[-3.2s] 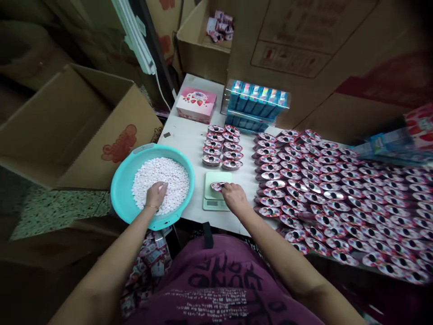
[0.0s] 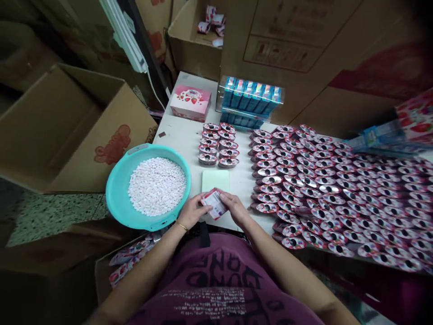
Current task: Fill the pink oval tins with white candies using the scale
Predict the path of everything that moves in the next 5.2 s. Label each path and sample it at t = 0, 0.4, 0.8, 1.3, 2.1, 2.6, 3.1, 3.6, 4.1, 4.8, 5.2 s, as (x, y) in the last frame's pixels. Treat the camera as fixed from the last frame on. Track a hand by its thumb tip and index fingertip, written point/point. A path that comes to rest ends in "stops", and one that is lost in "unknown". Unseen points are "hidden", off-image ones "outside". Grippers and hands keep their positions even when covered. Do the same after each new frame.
pink oval tin: (214, 204) (201, 206) (171, 199) (186, 193) (226, 170) (204, 165) stops
pale green digital scale: (215, 188) (215, 188) (215, 188) (215, 188) (238, 201) stops
handful of white candies: hidden hidden hidden hidden hidden hidden hidden (148, 194) (150, 196) (191, 207) (200, 216)
left hand: (210, 209)/(208, 195) (193, 213)/(191, 200) (168, 211)/(163, 198) (183, 203)/(178, 189) (231, 196)/(222, 182) (210, 202)/(206, 193) (178, 196)/(165, 185) (147, 186)/(151, 187) (144, 191)/(146, 187) (186, 196)/(190, 195) (196, 208)/(200, 205)
right hand: (223, 195)/(217, 191) (214, 192)/(211, 190) (212, 188)/(211, 189) (194, 198)/(185, 182) (234, 174)/(231, 165) (264, 193)/(259, 188) (277, 218)/(273, 219) (241, 214)/(237, 205) (291, 250)/(290, 252) (221, 237)/(212, 227) (233, 209)/(228, 199)

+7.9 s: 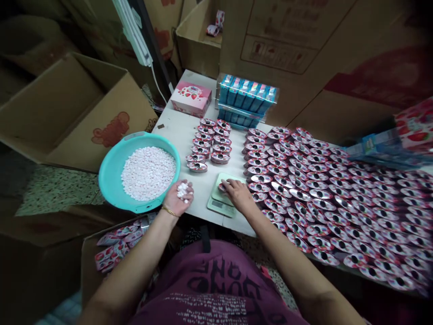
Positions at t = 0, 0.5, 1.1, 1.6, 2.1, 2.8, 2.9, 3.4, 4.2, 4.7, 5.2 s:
pink oval tin: (227, 188) (228, 191) (218, 196) (228, 188) (224, 190) (224, 190) (224, 190) (214, 189) (199, 174) (200, 174) (196, 174)
pink oval tin: hidden hidden hidden hidden hidden hidden hidden hidden (253, 198) (235, 190) (231, 190)
left hand: (181, 183)/(183, 182) (162, 177)/(157, 170) (219, 205)/(217, 190) (225, 196)/(225, 185) (195, 189)/(199, 192) (164, 188)/(158, 182) (163, 187)/(159, 184) (145, 184)/(143, 183) (159, 180)/(160, 175) (197, 175)/(200, 172) (198, 177)/(199, 177)
right hand: (224, 192)/(222, 181) (235, 184)/(229, 182) (226, 195)/(217, 186) (247, 187)/(244, 180) (215, 195)/(207, 187) (241, 195)/(238, 187) (239, 195)/(237, 187) (219, 192)/(216, 185) (258, 204)/(256, 201) (238, 196)/(238, 197) (254, 200)/(251, 196)

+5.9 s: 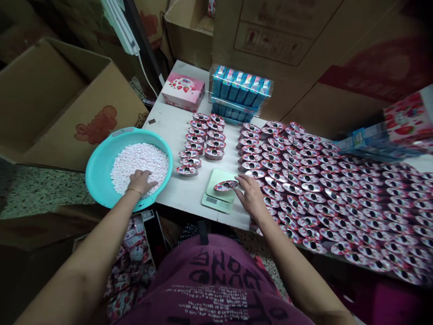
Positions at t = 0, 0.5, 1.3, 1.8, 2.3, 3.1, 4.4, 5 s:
pink oval tin: (226, 186) (220, 189) (222, 188) (226, 186) (226, 186) (226, 186) (212, 161) (213, 161)
handful of white candies: hidden (129, 177) (203, 194) (196, 214) (202, 209) (197, 225) (183, 215) (192, 213)
left hand: (158, 182)/(151, 176) (124, 170)/(129, 174) (204, 188)/(207, 186) (202, 205)/(206, 203) (206, 202)/(211, 199) (202, 216)/(205, 217) (188, 208)/(191, 205) (213, 197)/(216, 189)
right hand: (235, 188)/(235, 178) (218, 194)/(212, 189) (222, 191)/(218, 189) (204, 216)/(199, 213) (217, 205)/(213, 204) (205, 228)/(202, 226) (214, 166)/(211, 156) (239, 218)/(238, 205)

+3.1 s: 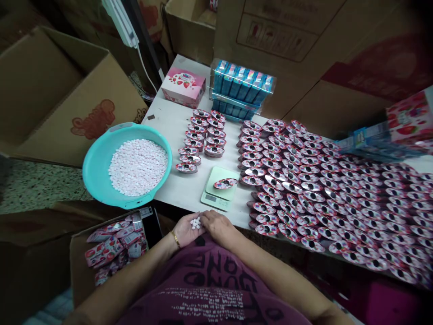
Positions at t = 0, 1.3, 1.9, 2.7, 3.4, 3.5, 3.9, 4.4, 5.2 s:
pink oval tin: (225, 183) (211, 158) stops
pink oval tin: hidden hidden (256, 182) (232, 196) stops
pale green digital scale: (220, 189) (220, 189) (226, 193) stops
handful of white candies: (196, 223) (181, 213) (191, 211) (203, 209) (190, 222) (191, 223) (197, 220) (203, 211) (172, 211)
left hand: (201, 214)/(204, 215) (187, 205)/(190, 202) (212, 195)/(216, 187) (206, 202)/(210, 200) (198, 215)/(201, 215) (199, 216)/(200, 216) (204, 212)/(205, 212) (206, 205)/(212, 203) (175, 204)/(178, 200)
right hand: (204, 226)/(201, 224) (214, 164)/(210, 154) (238, 216)/(238, 203) (236, 203)/(234, 203) (198, 227)/(196, 226) (198, 228)/(196, 227) (203, 224)/(200, 221) (232, 197)/(225, 191) (235, 201)/(236, 185)

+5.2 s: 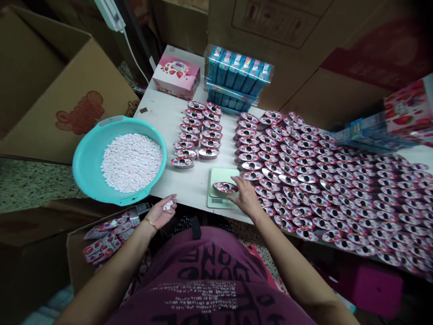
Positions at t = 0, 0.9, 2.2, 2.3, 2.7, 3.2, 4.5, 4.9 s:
pink oval tin: (225, 188) (184, 171) stops
pink oval tin: (252, 175) (251, 175) (225, 183) (225, 183) (223, 184) (212, 192) (186, 184) (186, 184)
pink oval tin: hidden (263, 211) (263, 211) (263, 211) (263, 211) (263, 211) (260, 211) (227, 183)
handful of white candies: (168, 206) (181, 190) (190, 215) (194, 212) (193, 194) hidden hidden hidden
left hand: (171, 199)/(174, 195) (185, 184)/(187, 182) (195, 208)/(199, 208) (198, 205)/(201, 204) (194, 183)/(195, 186) (194, 183)/(191, 167) (165, 185)/(158, 175) (152, 173)/(142, 164)
right hand: (231, 194)/(232, 179) (255, 181)/(254, 180) (199, 217)/(196, 214) (204, 212)/(200, 209) (218, 192)/(214, 182) (222, 185)/(216, 180) (267, 220)/(262, 219) (232, 190)/(230, 190)

